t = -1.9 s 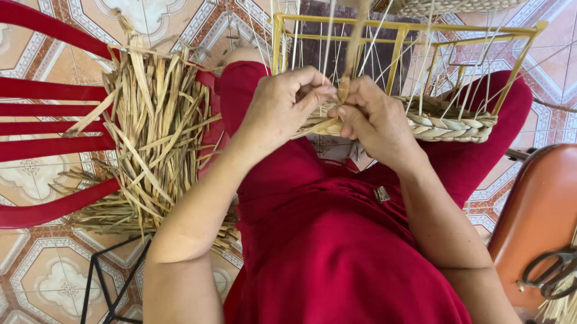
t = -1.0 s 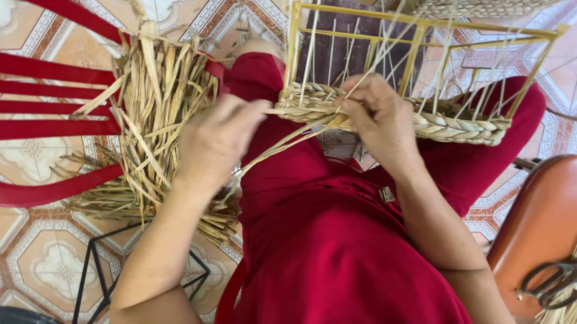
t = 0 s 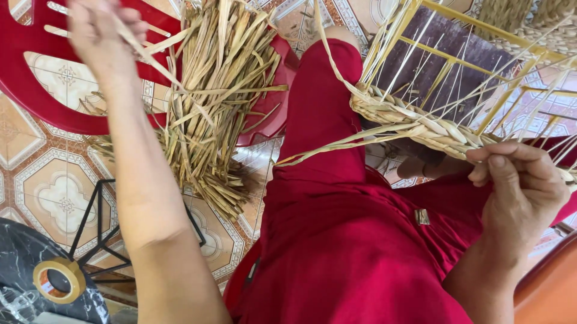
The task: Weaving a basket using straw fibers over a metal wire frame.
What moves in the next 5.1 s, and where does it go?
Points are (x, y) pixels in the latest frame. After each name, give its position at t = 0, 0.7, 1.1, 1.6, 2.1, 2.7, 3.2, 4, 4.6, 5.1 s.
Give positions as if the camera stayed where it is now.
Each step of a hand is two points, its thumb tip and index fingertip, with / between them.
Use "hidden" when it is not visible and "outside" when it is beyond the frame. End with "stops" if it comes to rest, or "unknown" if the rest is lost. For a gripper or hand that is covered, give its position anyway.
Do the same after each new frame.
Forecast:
partly woven straw basket with yellow wire frame: (469, 95) (469, 95) (469, 95) (469, 95) (541, 101) (534, 103) (535, 104) (539, 103) (531, 102) (536, 103)
long tan straw strand: hidden (241, 69) (317, 102) (343, 93) (346, 115) (333, 96) (336, 87) (346, 53) (343, 67) (343, 66)
pale flat straw strand: (158, 66) (185, 102) hidden hidden hidden hidden hidden hidden hidden hidden
left hand: outside (255, 59)/(256, 59) (312, 115)/(314, 107) (389, 126)/(413, 86) (420, 114)/(429, 101) (415, 128)/(412, 118) (387, 130)/(417, 101) (391, 139)/(400, 100) (377, 132)/(366, 118) (379, 124)/(367, 121)
right hand: (498, 152)/(499, 151) (478, 151)/(473, 148) (359, 105)/(358, 90) (427, 113)/(426, 111) (433, 118)/(444, 112) (421, 145)/(433, 142) (434, 105)/(442, 104) (413, 107)/(420, 104) (413, 110)/(421, 108) (415, 112)/(424, 108)

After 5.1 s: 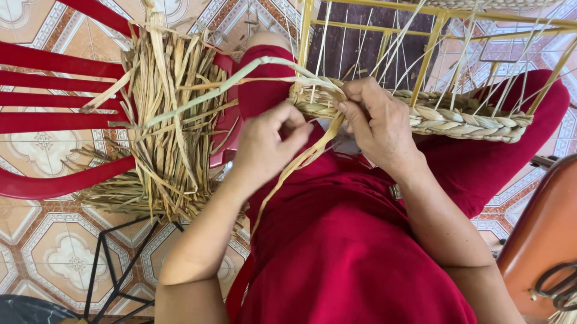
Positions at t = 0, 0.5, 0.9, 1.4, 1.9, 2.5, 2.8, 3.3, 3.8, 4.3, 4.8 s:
partly woven straw basket with yellow wire frame: (427, 76) (427, 75) (427, 73) (429, 75) (428, 75) (428, 75) (427, 78) (431, 81) (427, 92) (417, 97) (419, 96)
long tan straw strand: (257, 80) (264, 57) (256, 68) (245, 82) (270, 108) (270, 104) (279, 100) (278, 103) (288, 118) (271, 117) (269, 118)
left hand: (311, 126)/(299, 126) (334, 70)/(336, 82) (326, 22)/(341, 34) (321, 110)/(318, 76) (295, 111)/(277, 117) (284, 107)/(282, 109) (273, 95)/(266, 92) (289, 103)/(283, 104) (298, 113)/(289, 111) (311, 131)/(305, 130) (308, 130)/(302, 132)
right hand: (342, 104)/(348, 98) (336, 87)/(340, 87) (333, 97)/(335, 92) (339, 85)/(339, 84) (340, 73)/(340, 73) (343, 64)/(342, 69) (343, 64)/(345, 70) (345, 62)/(348, 69) (360, 87)/(356, 94) (366, 143)/(360, 142) (395, 120)/(383, 109)

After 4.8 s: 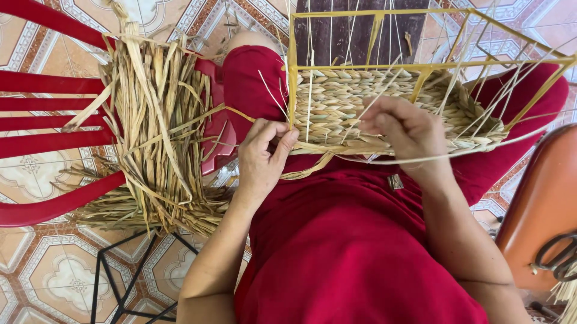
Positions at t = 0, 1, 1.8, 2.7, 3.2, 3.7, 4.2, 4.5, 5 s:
partly woven straw basket with yellow wire frame: (406, 90) (410, 90) (409, 91) (419, 122) stops
long tan straw strand: (255, 121) (255, 123) (258, 121) (269, 146) (275, 157) stops
left hand: (296, 132)/(290, 133) (299, 133)/(293, 134) (301, 133)/(295, 134) (301, 151)/(282, 144) (341, 199)/(328, 193) (320, 180)/(328, 185) (346, 202)/(349, 186) (364, 210)/(355, 186) (329, 172)/(333, 175)
right hand: (383, 116)/(370, 105) (320, 58)/(325, 57) (329, 53)/(336, 47) (372, 166)/(365, 149) (352, 136)/(351, 134) (349, 141)/(350, 140) (354, 130)/(354, 127) stops

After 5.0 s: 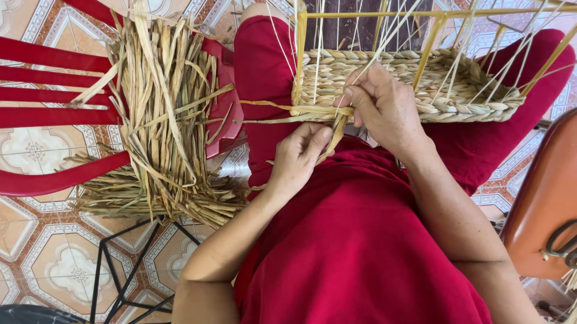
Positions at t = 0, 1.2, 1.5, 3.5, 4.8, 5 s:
partly woven straw basket with yellow wire frame: (417, 70) (420, 72) (421, 66) (425, 60) (440, 65) (422, 67)
left hand: (326, 130)/(331, 138) (337, 126)/(339, 110) (329, 128)/(330, 101) (313, 115)/(314, 101) (326, 133)/(318, 122) (329, 139)/(314, 124)
right hand: (350, 88)/(352, 85) (435, 85)/(447, 64) outside outside unknown

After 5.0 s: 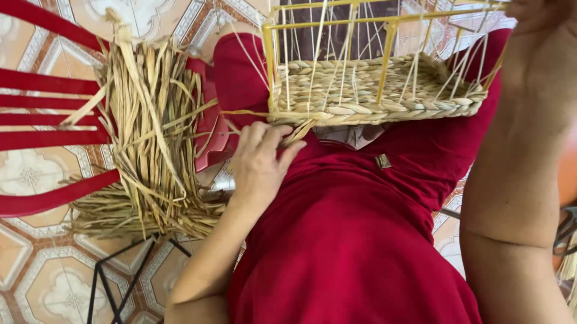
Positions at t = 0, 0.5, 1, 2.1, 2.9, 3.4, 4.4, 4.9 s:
partly woven straw basket with yellow wire frame: (379, 72) (364, 69) (357, 63) (356, 65) (361, 65) stops
thin white binding strip: (451, 14) hidden hidden (305, 61) (297, 74) (295, 79) stops
left hand: (303, 145)/(287, 131) (308, 143)/(292, 141) (306, 142)/(291, 137) (292, 136)/(281, 123) (273, 124)/(271, 112) (259, 112)/(242, 106) (264, 110)/(236, 81) (273, 142)/(250, 118)

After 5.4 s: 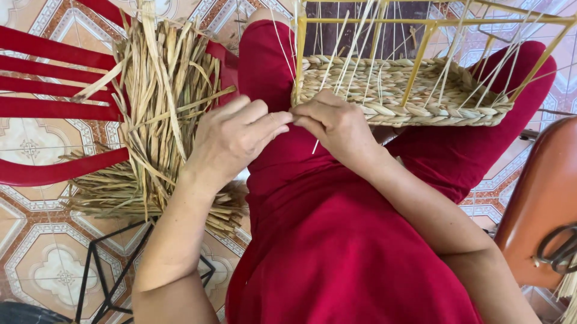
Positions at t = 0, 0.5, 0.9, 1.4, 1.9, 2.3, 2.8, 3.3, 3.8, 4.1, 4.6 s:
left hand: (288, 131)/(287, 117) (291, 93)/(296, 86) (298, 85)/(311, 69) (209, 103)/(208, 99) (293, 147)/(291, 128) (270, 109)/(275, 103) (289, 92)/(283, 90) (296, 90)/(300, 88) (295, 100)/(302, 97) (294, 107)/(298, 86) (299, 109)/(306, 97)
right hand: (300, 119)/(299, 109) (312, 99)/(321, 83) (304, 91)/(306, 89) (324, 85)/(315, 77) (289, 95)/(297, 82) (270, 85)/(274, 80) (285, 108)/(265, 94) (320, 89)/(314, 69) (307, 91)/(312, 61) (313, 94)/(318, 62) (330, 122)/(329, 109)

